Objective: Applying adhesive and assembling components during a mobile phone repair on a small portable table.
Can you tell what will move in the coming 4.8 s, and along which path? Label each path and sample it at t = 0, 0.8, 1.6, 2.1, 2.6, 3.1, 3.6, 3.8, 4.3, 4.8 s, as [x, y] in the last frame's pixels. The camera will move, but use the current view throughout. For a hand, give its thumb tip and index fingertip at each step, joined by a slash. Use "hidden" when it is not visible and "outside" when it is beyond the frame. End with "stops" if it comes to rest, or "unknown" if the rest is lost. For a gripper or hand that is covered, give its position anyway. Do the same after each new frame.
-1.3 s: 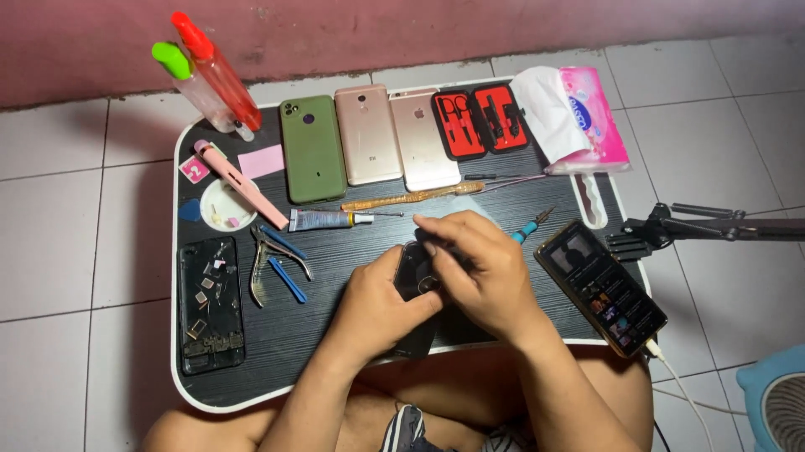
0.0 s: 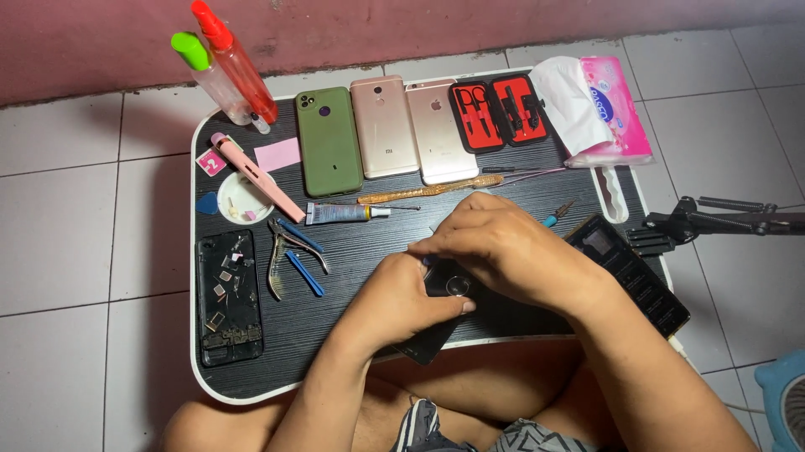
black phone with suction cup: [438, 308] [437, 296] [423, 303] [423, 300] [436, 284] [435, 279] [425, 287] [423, 290] [432, 294] [435, 286]
small round blue pry pick: hidden [490, 243] [508, 272] [503, 273] [490, 245] [473, 269] [476, 253] stops
left hand: [458, 309]/[448, 287] [462, 288]/[439, 269] [446, 288]/[423, 267] [445, 283]/[424, 262] [452, 262]/[431, 231] [443, 258]/[423, 225] [437, 256]/[398, 228] [433, 258]/[387, 221] [440, 264]/[397, 237] [440, 264]/[409, 232]
right hand: [445, 255]/[420, 254] [495, 247]/[488, 233] [524, 280]/[518, 273] [520, 282]/[515, 274] [499, 253]/[504, 248] [485, 272]/[491, 257] [480, 257]/[482, 245] [461, 300]/[459, 271] [448, 305]/[453, 270] [447, 302]/[455, 271]

